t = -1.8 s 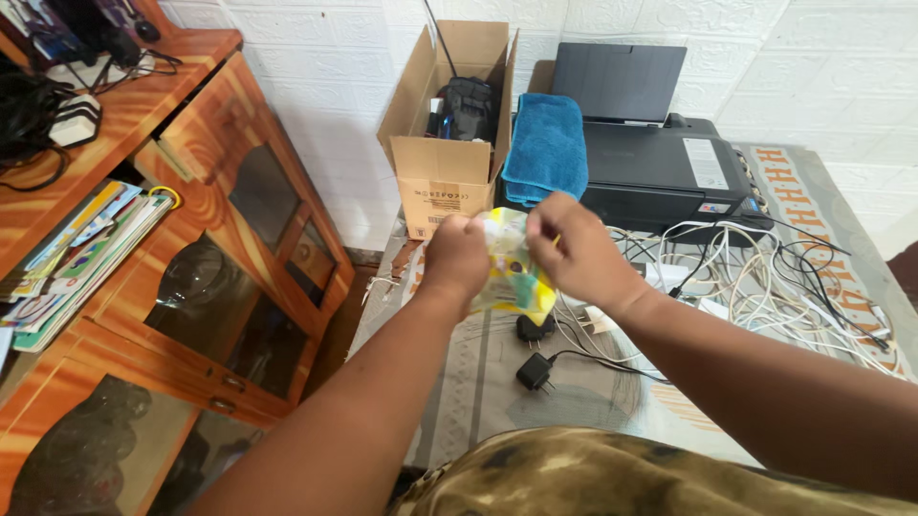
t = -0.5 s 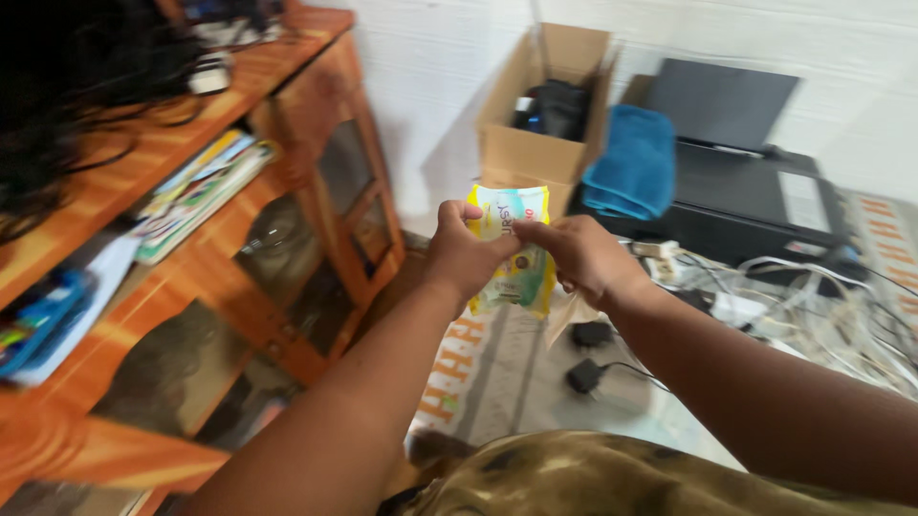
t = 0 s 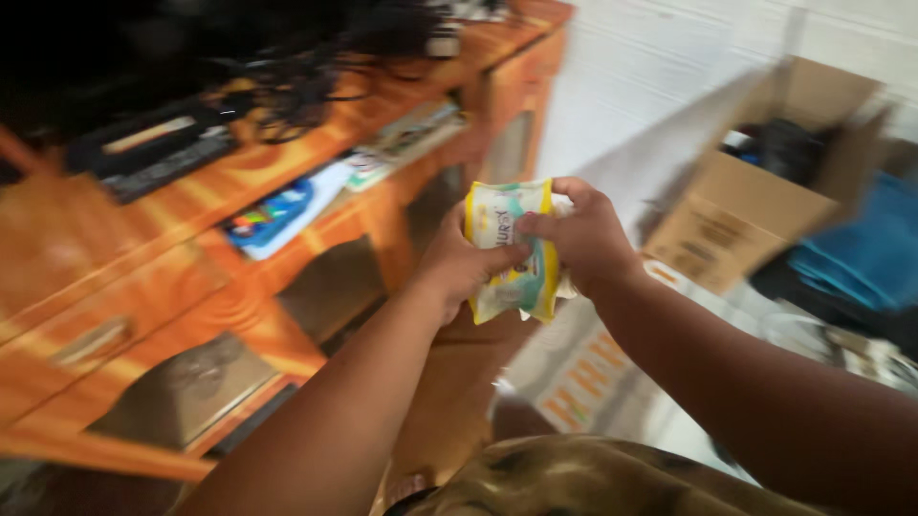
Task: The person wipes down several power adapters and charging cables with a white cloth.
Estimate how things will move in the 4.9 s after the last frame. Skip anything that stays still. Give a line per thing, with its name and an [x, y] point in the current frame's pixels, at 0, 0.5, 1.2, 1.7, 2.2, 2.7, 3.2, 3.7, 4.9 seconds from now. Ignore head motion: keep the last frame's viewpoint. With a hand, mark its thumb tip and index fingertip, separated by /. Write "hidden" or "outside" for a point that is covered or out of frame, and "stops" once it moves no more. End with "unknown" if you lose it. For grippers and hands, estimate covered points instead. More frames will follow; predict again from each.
yellow wet wipes packet: [511, 251] [214, 214] outside outside hidden hidden hidden hidden hidden
white cloth wipe: [565, 284] [379, 238] [308, 279] [542, 244] outside outside outside outside outside
left hand: [525, 252]/[503, 208] [294, 216]/[314, 228] [173, 266]/[190, 290] [514, 214]/[519, 229] outside outside outside outside outside
right hand: [521, 221]/[530, 196] [346, 159]/[355, 145] [262, 190]/[263, 193] [586, 232]/[574, 204] outside outside outside outside outside

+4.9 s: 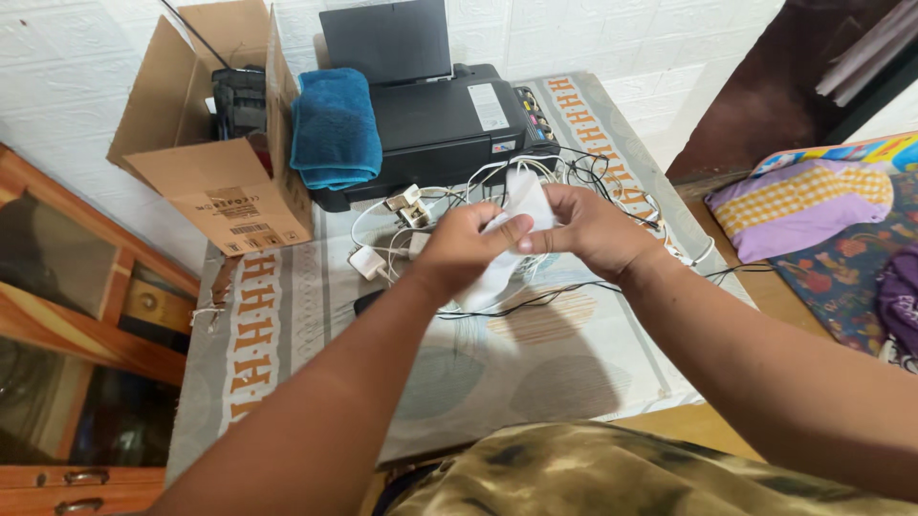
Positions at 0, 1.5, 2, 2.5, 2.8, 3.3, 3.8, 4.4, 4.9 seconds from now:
white cloth wipe: [509, 236] [570, 279] [549, 267] [554, 386] [547, 384] [545, 376] [542, 366] [528, 322] [521, 280]
left hand: [528, 222]/[525, 234] [561, 253]/[555, 227] [512, 241]/[508, 236] [501, 393]/[497, 388] [492, 392]/[487, 392] [495, 364]/[477, 342] [493, 386]/[484, 378] [491, 313]/[487, 306] [469, 274]/[469, 276]
right hand: [525, 249]/[513, 218] [552, 238]/[564, 242] [606, 259]/[604, 249] [610, 380]/[608, 371] [591, 370]/[593, 361] [585, 343]/[592, 319] [588, 384]/[592, 373] [572, 291]/[573, 291] [578, 262]/[576, 261]

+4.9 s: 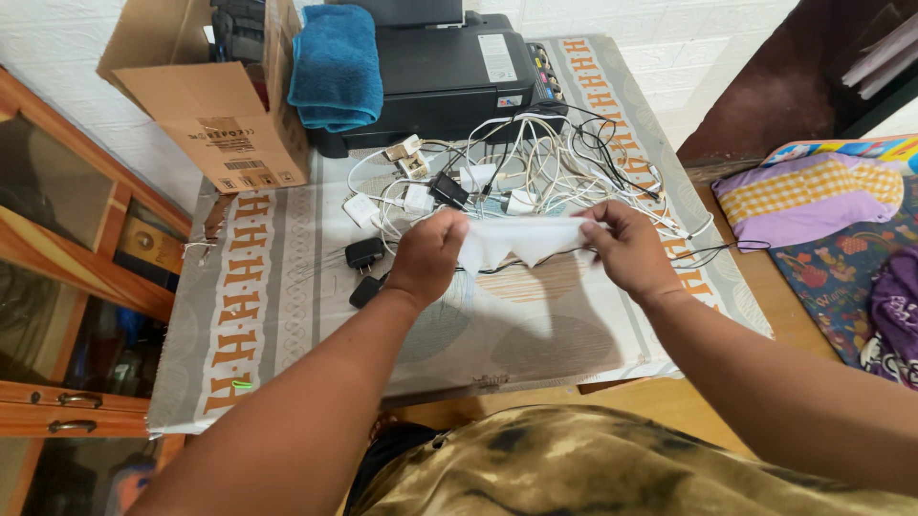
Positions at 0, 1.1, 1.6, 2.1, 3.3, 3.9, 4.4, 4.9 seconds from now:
white cloth wipe: [522, 239] [536, 210] [533, 217] [514, 275] [458, 203] [453, 187] [439, 186] [436, 181]
black power adapter: [364, 252] [364, 252] [364, 252] [364, 252] [406, 212] [407, 199] [406, 205] [398, 195]
left hand: [471, 228]/[470, 232] [495, 163]/[518, 166] [516, 167]/[533, 169] [491, 264]/[471, 250] [407, 188]/[435, 206] [419, 181]/[440, 208] [414, 183]/[439, 210] [398, 169]/[428, 191]
right hand: [581, 226]/[579, 227] [575, 163]/[554, 156] [564, 177]/[529, 197] [521, 255]/[511, 251] [446, 203]/[447, 197] [441, 187]/[438, 185] [429, 187]/[422, 188] [439, 190]/[424, 168]

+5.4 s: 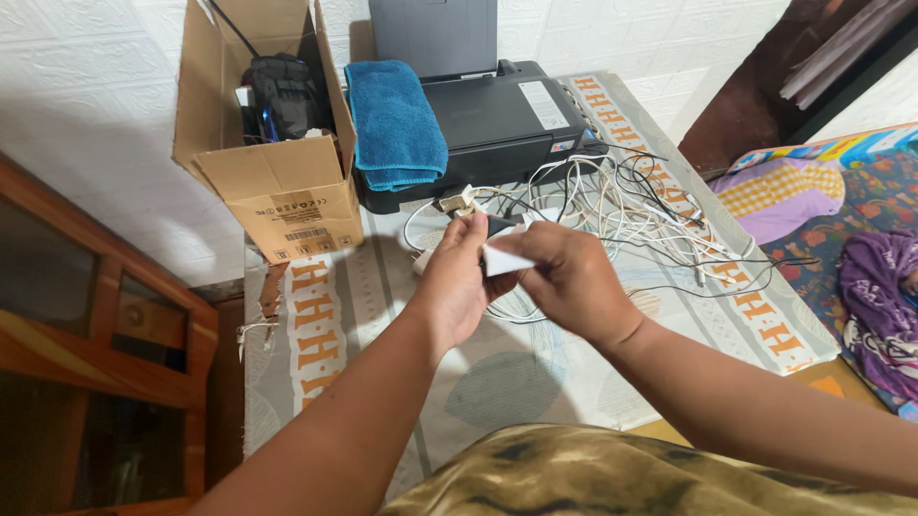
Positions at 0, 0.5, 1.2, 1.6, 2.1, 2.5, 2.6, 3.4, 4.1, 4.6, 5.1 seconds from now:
white cloth wipe: [506, 261] [518, 230] [520, 230] [518, 228] [532, 208] [533, 221] [517, 233] [532, 236] [546, 227] [523, 230] [526, 240]
black power adapter: [491, 267] [498, 250] [504, 254] [501, 246] [507, 232] [506, 239] [486, 236] [495, 223] [508, 236] [506, 248] [499, 243]
left hand: [473, 216]/[492, 226] [474, 212]/[501, 226] [487, 224]/[512, 234] [524, 258]/[520, 233] [513, 250]/[513, 213] [512, 258]/[508, 226] [512, 252]/[510, 213] [499, 225]/[504, 208] [490, 212]/[511, 239] [492, 213]/[512, 242] [480, 215]/[503, 233]
right hand: [531, 264]/[505, 239] [527, 245]/[505, 222] [529, 237]/[509, 215] [525, 239]/[506, 219] [536, 219]/[525, 200] [532, 236]/[517, 212] [529, 244]/[509, 221] [532, 236]/[520, 219] [540, 229]/[529, 214] [532, 242]/[512, 214] [531, 250]/[510, 231]

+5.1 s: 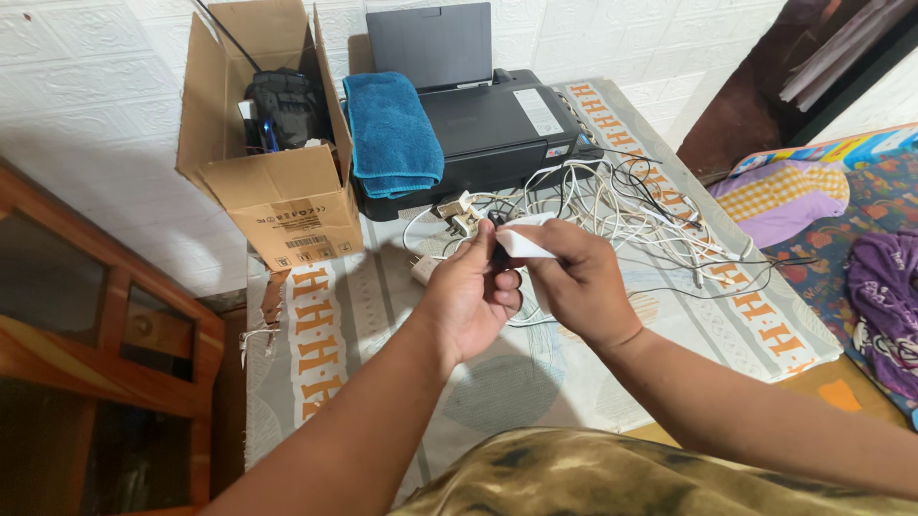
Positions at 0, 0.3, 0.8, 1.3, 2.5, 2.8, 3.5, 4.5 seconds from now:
white cloth wipe: [525, 245] [556, 248] [533, 247] [545, 253] [519, 260] [517, 252] [513, 244] [519, 240]
black power adapter: [498, 248] [503, 245] [500, 247] [503, 253] [499, 270] [504, 269] [486, 246] [489, 245]
left hand: [480, 221]/[502, 238] [489, 231]/[491, 232] [507, 247]/[492, 236] [483, 241]/[497, 250] [475, 238]/[509, 269] [479, 231]/[513, 267] [472, 210]/[502, 244] [480, 211]/[499, 229]
right hand: [530, 255]/[508, 236] [552, 242]/[542, 230] [543, 255]/[531, 238] [546, 233]/[534, 228] [532, 266]/[508, 247] [520, 259]/[508, 245] [530, 258]/[502, 227] [533, 257]/[504, 226]

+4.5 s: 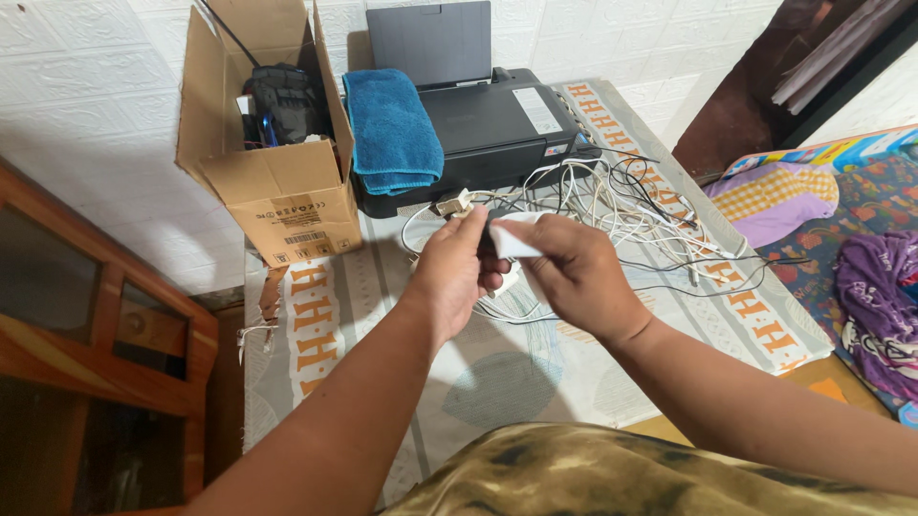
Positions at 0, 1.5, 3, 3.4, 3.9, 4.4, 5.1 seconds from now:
white cloth wipe: [516, 236] [516, 246] [532, 237] stops
black power adapter: [486, 242] [484, 247] [501, 239] [500, 239] [502, 231] [497, 240] [504, 242]
left hand: [478, 208]/[497, 227] [474, 222]/[490, 240] [486, 218]/[503, 239] [487, 228]/[499, 239] [488, 226]/[497, 244] [492, 237]/[505, 241] [495, 233]/[502, 246]
right hand: [530, 254]/[502, 223] [537, 263]/[504, 230] [553, 252]/[519, 216] [550, 263]/[517, 225] [549, 263]/[522, 226] [550, 265]/[518, 231] [544, 266]/[520, 235]

